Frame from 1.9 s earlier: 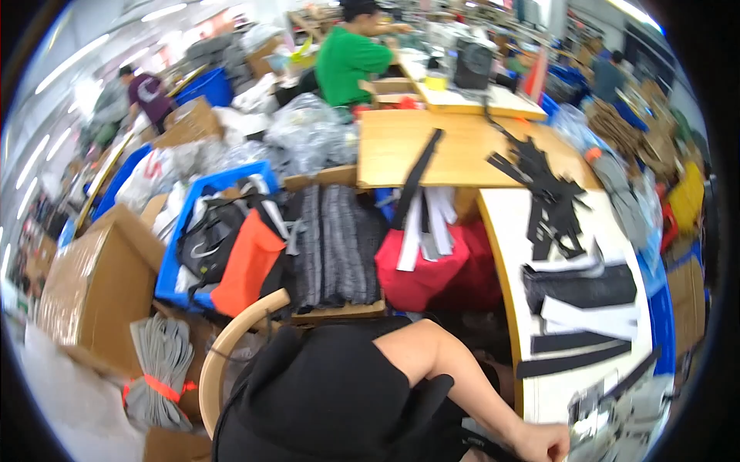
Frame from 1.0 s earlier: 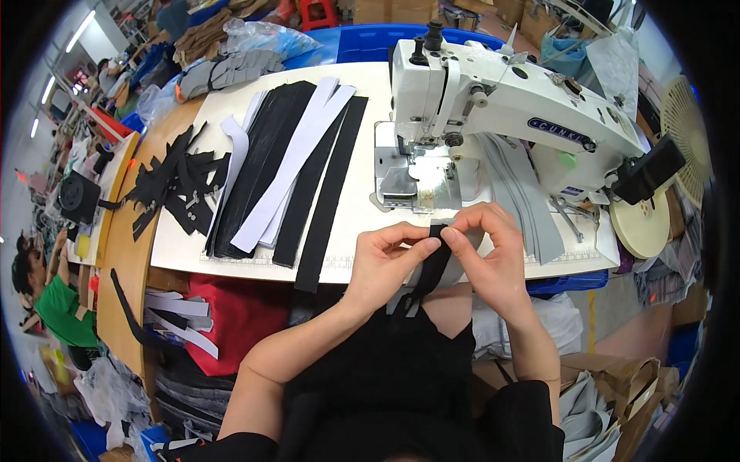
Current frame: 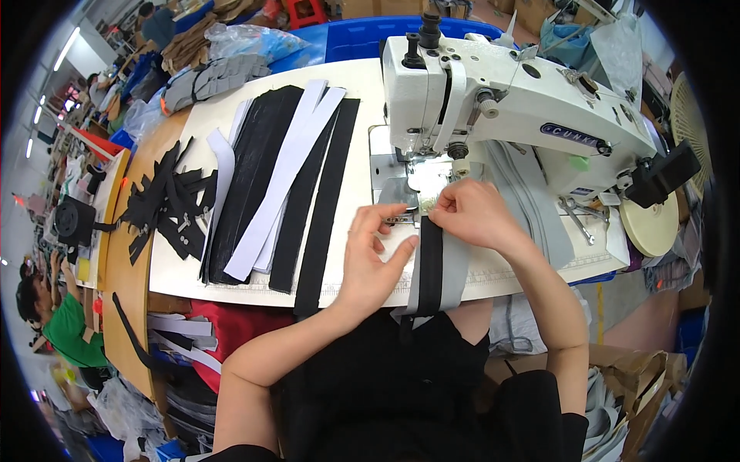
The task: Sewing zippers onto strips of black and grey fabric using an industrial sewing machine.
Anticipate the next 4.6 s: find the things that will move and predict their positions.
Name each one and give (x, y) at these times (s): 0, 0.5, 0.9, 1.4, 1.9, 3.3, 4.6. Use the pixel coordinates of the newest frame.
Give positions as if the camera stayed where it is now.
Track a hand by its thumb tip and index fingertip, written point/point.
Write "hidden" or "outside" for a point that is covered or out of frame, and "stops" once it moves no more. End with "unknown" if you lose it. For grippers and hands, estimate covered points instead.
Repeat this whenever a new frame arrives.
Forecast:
black zipper with metal sliders: (430, 271) (435, 255) (438, 257) (442, 248) (433, 236) (433, 236) (439, 281)
grey fabric strip: (456, 268) (452, 255) (455, 256) (454, 246) (443, 214) stops
black fabric strip with white backing: (277, 187) (277, 187) (277, 187) (280, 167) (305, 178) (424, 304) (425, 273)
left hand: (413, 244)/(404, 209) (382, 192)/(378, 168) (389, 199)/(389, 179) (312, 182)/(294, 163) (307, 172)/(308, 172) (424, 240)/(427, 238) (401, 226)/(411, 203)
right hand: (435, 214)/(446, 214) (427, 177)/(439, 177) (426, 182)/(443, 176) (429, 179)/(451, 174) (396, 242)/(413, 209) (423, 264)/(424, 259) (426, 214)/(434, 213)

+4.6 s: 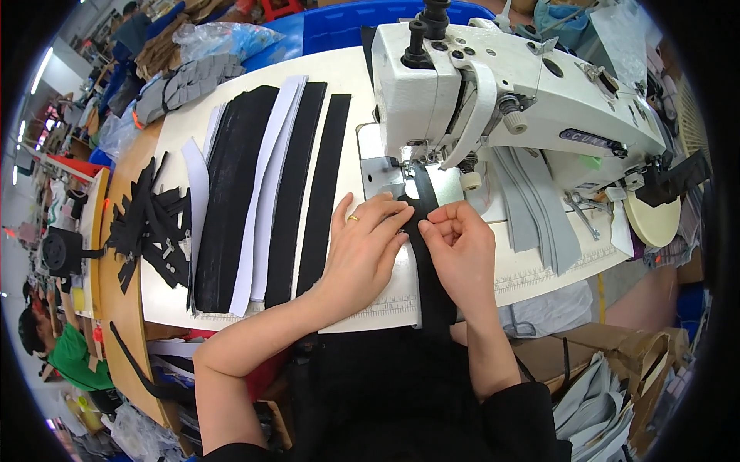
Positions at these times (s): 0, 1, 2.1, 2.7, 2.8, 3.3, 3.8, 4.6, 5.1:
grey fabric strip: (451, 248) (449, 240) (445, 247) (445, 251) (449, 257) (456, 257) (460, 257) (466, 283) (468, 288)
black fabric strip with white backing: (430, 295) (422, 283) (415, 281) (411, 282) (416, 285) (415, 281) (423, 282) (417, 276) (417, 275)
left hand: (399, 237)/(409, 211) (391, 229)/(401, 198) (397, 239)/(406, 206) (397, 202)/(392, 186) (400, 194)/(391, 178) (391, 185)/(380, 171) (404, 230)/(401, 197) (400, 211)/(398, 193) (395, 187)/(386, 182)
right hand: (426, 221)/(435, 220) (416, 218)/(436, 220) (418, 234)/(436, 225) (415, 240)/(430, 227) (417, 241)/(431, 229) (413, 226)/(425, 219) stops

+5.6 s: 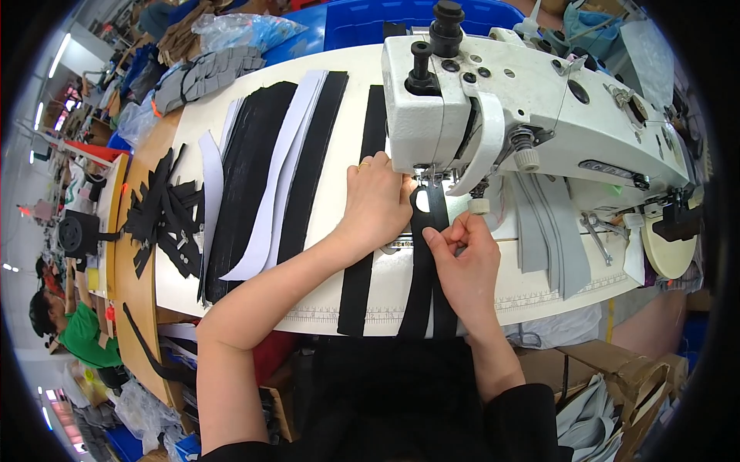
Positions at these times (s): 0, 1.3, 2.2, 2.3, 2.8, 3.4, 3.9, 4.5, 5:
black zipper with metal sliders: (444, 303) (450, 281) (451, 283) (451, 283) (448, 290) (462, 256) (465, 287) (437, 324) (431, 337)
grey fabric strip: (461, 318) (469, 287) (471, 294) (471, 293) (468, 303) (481, 295) (492, 289) (458, 329) (463, 336)
black fabric strip with white backing: (419, 289) (424, 285) (425, 289) (425, 289) (421, 294) (395, 196) (367, 277) (381, 283) (384, 288)
left hand: (403, 193)/(403, 186) (423, 239)/(413, 214) (425, 209)/(410, 198) (426, 210)/(410, 200) (437, 235)/(414, 224) (458, 225)/(430, 218) (372, 258)/(372, 219) (438, 292)/(432, 289) (435, 309)/(437, 295)
right hand: (431, 234)/(454, 240) (453, 196)/(460, 195) (449, 195)/(455, 184) (449, 197)/(456, 186) (455, 217)/(462, 215) (458, 196)/(478, 197) (480, 218)/(485, 212) (463, 293)/(475, 294) (461, 313)/(475, 299)

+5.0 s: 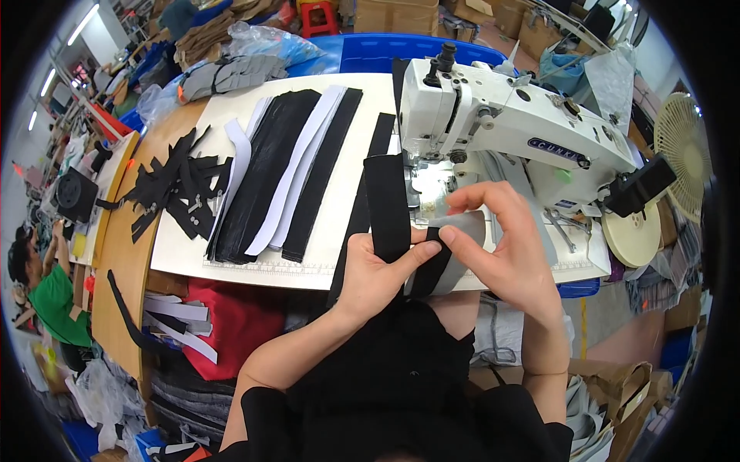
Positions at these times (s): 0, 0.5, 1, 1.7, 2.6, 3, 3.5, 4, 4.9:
black zipper with metal sliders: (430, 266) (430, 264) (426, 268) (429, 253) (432, 249) (432, 252) (433, 255) (433, 254) (429, 241)
grey fabric strip: (456, 263) (453, 261) (447, 266) (448, 253) (450, 250) (450, 255) (450, 254) (451, 248) (445, 228)
black fabric strip with white backing: (391, 231) (395, 233) (407, 248) (412, 269) (412, 265) (417, 270) (419, 268) (418, 261) (401, 244)
left hand: (431, 247)/(432, 239) (431, 243)/(430, 238) (421, 251)/(426, 245) (402, 272)/(432, 260) (411, 269)/(429, 257) (402, 270)/(435, 251) (400, 272)/(433, 242) (401, 271)/(432, 238) (412, 210)/(397, 177)
right hand: (454, 232)/(463, 222) (451, 228)/(456, 224) (431, 199)/(436, 202) (429, 200)/(434, 203) (427, 187)/(436, 186) (427, 186)/(437, 188) (427, 193)/(440, 186) (426, 188)/(436, 190) (409, 243)/(420, 234)

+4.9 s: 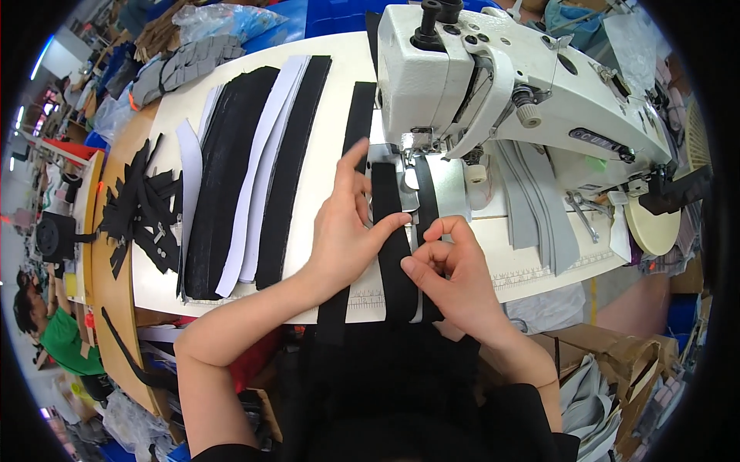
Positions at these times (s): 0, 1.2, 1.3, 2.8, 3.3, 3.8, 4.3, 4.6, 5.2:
black zipper with metal sliders: (430, 254) (432, 266) (430, 263) (433, 273) stops
grey fabric strip: (451, 237) (452, 246) (451, 244) (454, 249) (453, 252) hidden hidden hidden (442, 244)
black fabric strip with white backing: (395, 260) (414, 271) (412, 274) (416, 273) (418, 270) (417, 271) (417, 273) (416, 275) (413, 269)
left hand: (407, 214)/(383, 170) (393, 225)/(402, 192) (392, 225)/(403, 193) (391, 189)/(384, 177) (394, 175)/(386, 177) (393, 174)/(382, 174) (393, 171)/(389, 169) (393, 170)/(390, 168) (394, 201)/(378, 198)
right hand: (406, 259)/(419, 245) (419, 239)/(434, 218) (408, 226)/(427, 207) (420, 210)/(439, 217) (420, 206)/(439, 213) (417, 205)/(440, 209) (417, 200)/(436, 214) (416, 198)/(438, 212) (430, 233)/(445, 228)

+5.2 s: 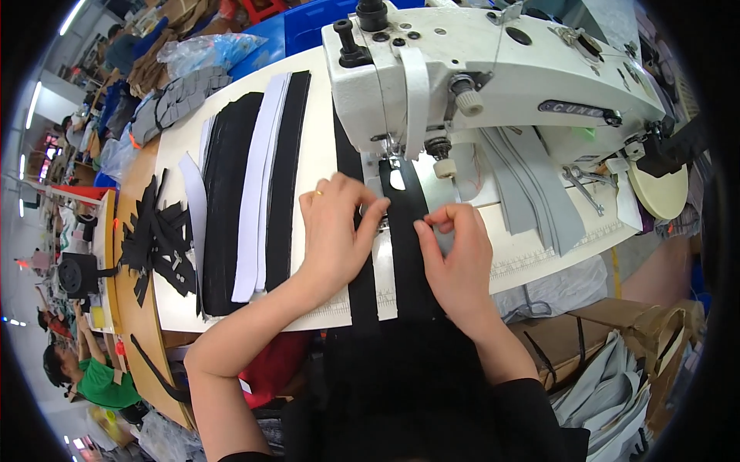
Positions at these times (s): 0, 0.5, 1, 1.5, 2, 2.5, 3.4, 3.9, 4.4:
black zipper with metal sliders: (428, 271) (425, 260) (416, 274) (420, 266) (426, 284) (427, 297) stops
grey fabric strip: (441, 237) (445, 246) (445, 246) (445, 246) (452, 269) (454, 294) stops
black fabric strip with white backing: (409, 266) (383, 268) (383, 294) (388, 285) (397, 296) (398, 309) (398, 310) (399, 306) (389, 304)
left hand: (383, 202)/(368, 202) (383, 222)/(381, 236) (371, 269)/(382, 267) (422, 344)/(407, 307) (432, 334)/(412, 352) (435, 365)/(425, 364) (439, 373)/(430, 372) (438, 374)/(428, 377) (424, 311)/(423, 309)
right hand: (422, 228)/(436, 222) (438, 316)/(448, 310) (419, 338)/(434, 337) (425, 339)/(429, 337) (430, 372)/(440, 373) (425, 401)/(439, 389) (433, 397)/(437, 394) (440, 399)/(433, 395) (438, 406)/(434, 402)

